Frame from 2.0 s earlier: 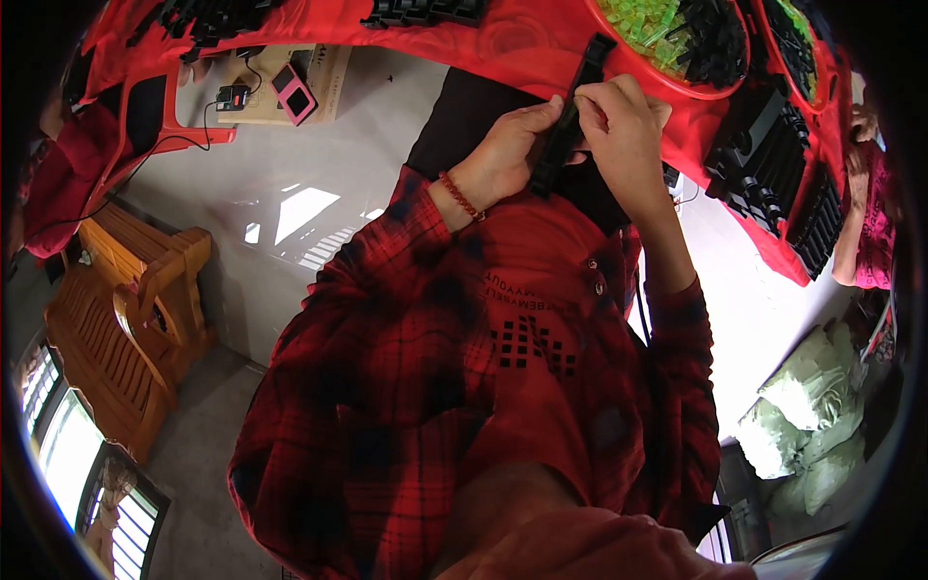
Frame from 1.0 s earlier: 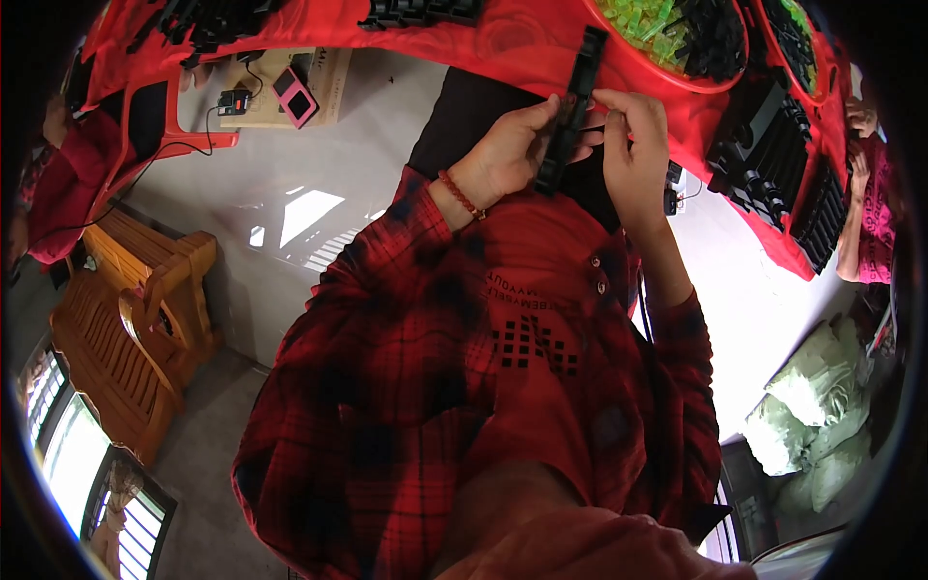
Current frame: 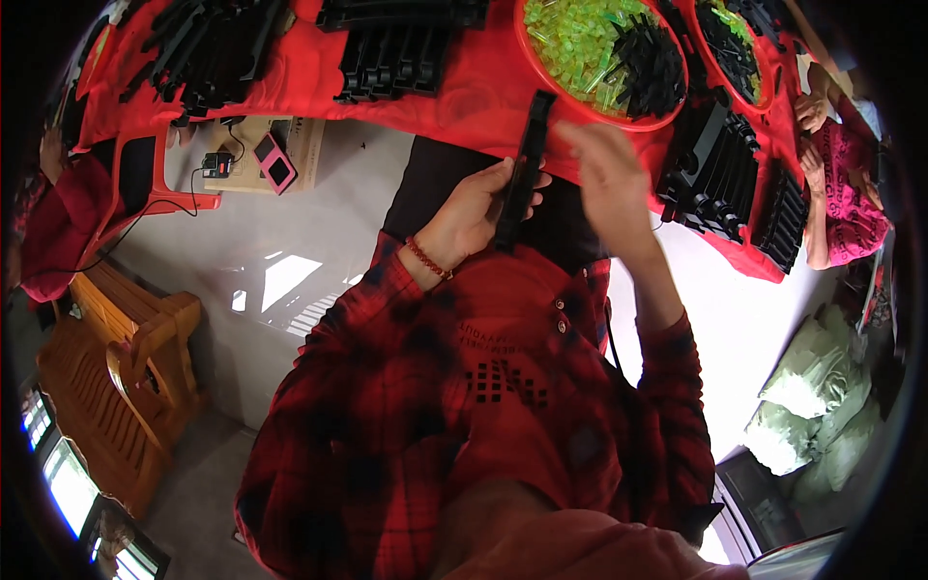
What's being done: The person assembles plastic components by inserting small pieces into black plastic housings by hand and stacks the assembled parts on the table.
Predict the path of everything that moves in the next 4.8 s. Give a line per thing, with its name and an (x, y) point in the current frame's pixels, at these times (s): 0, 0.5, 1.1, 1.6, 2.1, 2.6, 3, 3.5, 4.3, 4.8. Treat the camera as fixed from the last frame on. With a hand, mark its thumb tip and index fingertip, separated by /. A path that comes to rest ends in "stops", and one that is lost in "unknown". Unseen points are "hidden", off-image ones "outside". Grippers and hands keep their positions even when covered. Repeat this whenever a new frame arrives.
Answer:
small black plastic strip: hidden hidden hidden (632, 60) (559, 137) (544, 176) (547, 176) (552, 177) (539, 197) (552, 184)
left hand: (505, 159)/(536, 166) (505, 156)/(537, 160) (505, 156)/(538, 161) (501, 152)/(538, 159) (535, 177)/(540, 163) (540, 185)/(537, 167) (543, 194)/(536, 180) (510, 150)/(543, 175) (501, 151)/(543, 174) (510, 163)/(539, 173)
right hand: (573, 160)/(559, 137) (636, 49)/(646, 43) (622, 37)/(636, 41) (639, 49)/(630, 55) (580, 149)/(569, 154) (550, 187)/(551, 189) (542, 172)/(535, 160) (559, 155)/(550, 147) (544, 168)/(541, 168) (531, 210)/(527, 206)

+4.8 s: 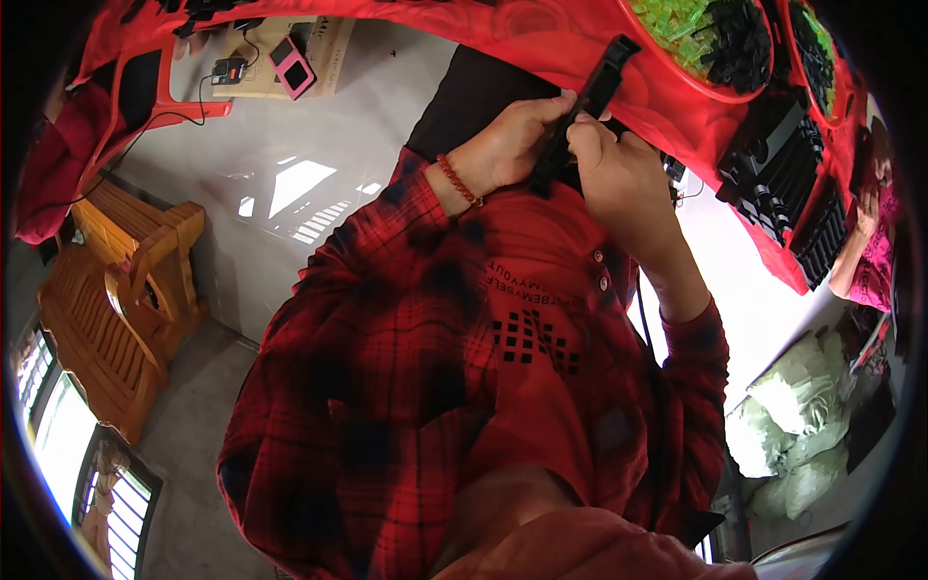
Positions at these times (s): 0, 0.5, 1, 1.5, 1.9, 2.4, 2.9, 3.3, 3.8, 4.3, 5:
small black plastic strip: (618, 128) (640, 117) (591, 115) (586, 114) (586, 112) (580, 110) (578, 103) (585, 100) hidden hidden hidden
left hand: (565, 92)/(595, 111) (568, 87)/(600, 109) (568, 90)/(602, 113) (567, 93)/(596, 109) (569, 96)/(592, 110) (572, 136)/(574, 129) (570, 124)/(567, 130) (569, 124)/(563, 128) (563, 126)/(560, 129) (565, 129)/(568, 123) (567, 130)/(569, 123)
right hand: (585, 151)/(583, 146) (655, 103)/(647, 93) (604, 91)/(606, 94) (594, 97)/(599, 95) (594, 93)/(602, 93) (595, 90)/(602, 91) (593, 88)/(603, 92) (606, 93)/(606, 84) (603, 139)/(584, 105) (587, 140)/(586, 113) (589, 146)/(580, 113)

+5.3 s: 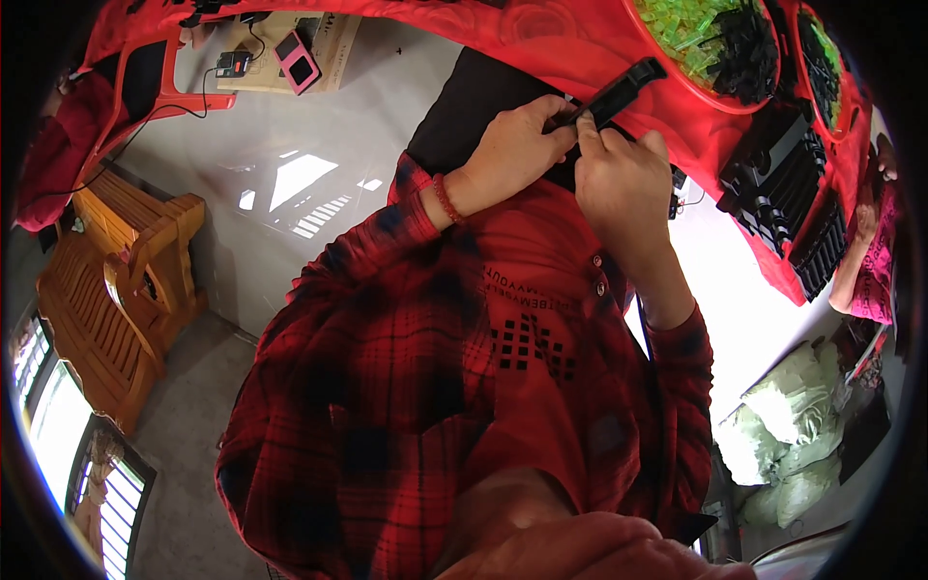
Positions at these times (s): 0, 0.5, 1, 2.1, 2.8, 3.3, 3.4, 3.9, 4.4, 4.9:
left hand: (569, 131)/(568, 118) (573, 127)/(570, 113) (578, 127)/(581, 111) (587, 123)/(573, 116) (585, 117)/(566, 112) (577, 107)/(558, 100) (578, 110)/(559, 101) (583, 110)/(559, 102) (590, 111)/(570, 110) (593, 115)/(568, 113)
right hand: (592, 151)/(584, 117) (606, 135)/(608, 96) (624, 92)/(646, 88) (616, 105)/(623, 101) (622, 111)/(638, 103) (607, 109)/(606, 91) (603, 112)/(599, 91) (599, 116)/(593, 99) (606, 117)/(605, 98) (620, 115)/(618, 100)

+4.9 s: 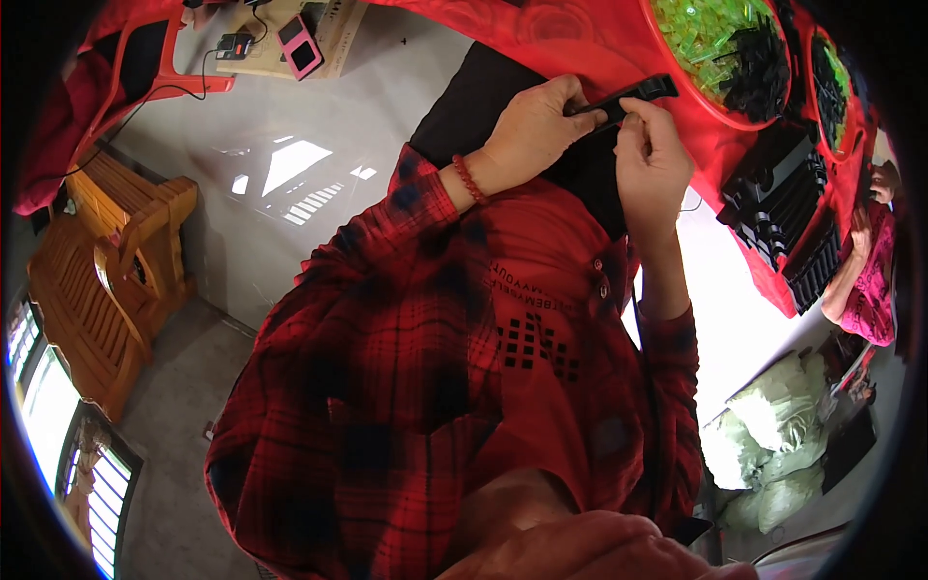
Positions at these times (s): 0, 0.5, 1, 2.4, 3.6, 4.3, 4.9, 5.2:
left hand: (601, 120)/(576, 116) (596, 117)/(576, 114) (588, 118)/(577, 111) (596, 132)/(583, 126) (597, 136)/(594, 138) (594, 134)/(585, 115) stops
right hand: (630, 122)/(629, 108) (614, 127)/(613, 109) (614, 121)/(613, 108) (612, 127)/(612, 119) (610, 131)/(613, 127) (594, 135)/(608, 121) (601, 123)/(621, 122) (603, 122)/(621, 122)

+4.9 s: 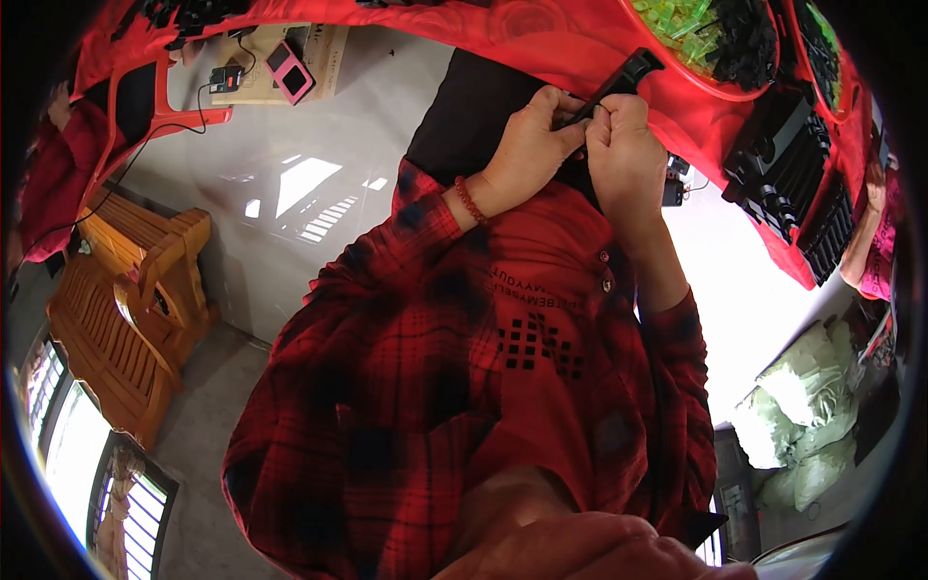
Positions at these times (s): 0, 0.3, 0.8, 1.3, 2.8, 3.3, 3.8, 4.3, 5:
left hand: (586, 125)/(577, 109) (583, 123)/(571, 106) (590, 114)/(578, 108) (593, 110)/(579, 113) (593, 110)/(575, 115) (594, 113)/(576, 116) (591, 116)/(579, 118) (593, 113)/(576, 115) (594, 108)/(579, 111)
right hand: (590, 113)/(610, 109) (592, 112)/(610, 109) (613, 109)/(618, 96) (616, 119)/(610, 92) (619, 109)/(602, 96) (621, 115)/(603, 100) (614, 110)/(604, 101) (596, 112)/(599, 99) (604, 103)/(609, 96)

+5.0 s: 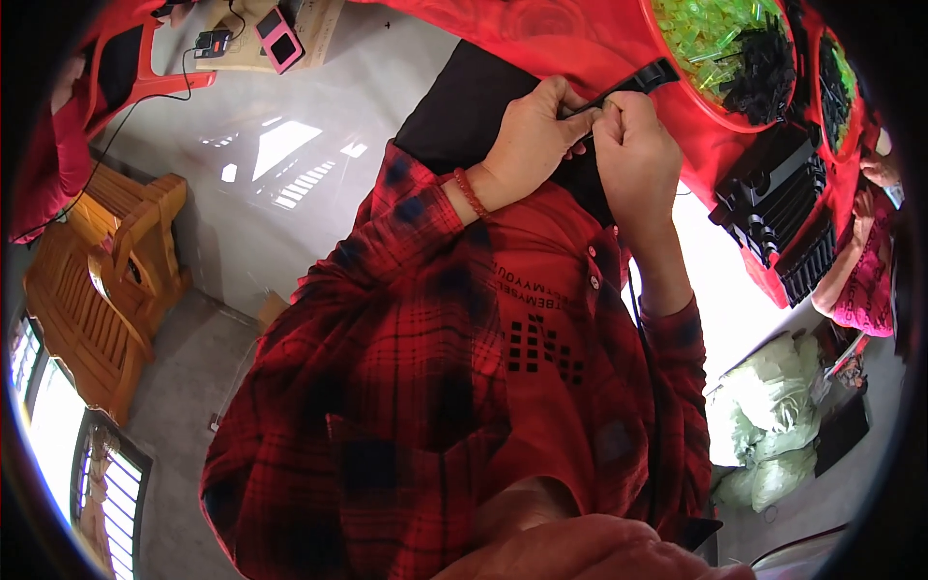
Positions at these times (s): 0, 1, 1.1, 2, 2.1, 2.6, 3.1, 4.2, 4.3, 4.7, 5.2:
long black plastic housing: (599, 104) (601, 107) (600, 107) (602, 107) (604, 109) (605, 110) (603, 116) (597, 115) (599, 114) (597, 117) (606, 127)
left hand: (597, 117)/(582, 117) (601, 115)/(585, 118) (602, 114)/(586, 118) (599, 117)/(585, 120) (599, 118)/(586, 119) (600, 119)/(587, 119) (596, 129)/(580, 124) (585, 124)/(572, 123) (587, 124)/(573, 124) (595, 124)/(577, 128) (602, 133)/(587, 138)
right hand: (609, 113)/(616, 108) (620, 119)/(614, 101) (619, 119)/(614, 102) (623, 130)/(621, 102) (620, 128)/(620, 102) (616, 126)/(611, 109) (602, 129)/(608, 118) (646, 132)/(681, 114) (638, 114)/(677, 92) (609, 123)/(628, 95) (633, 129)/(640, 101)

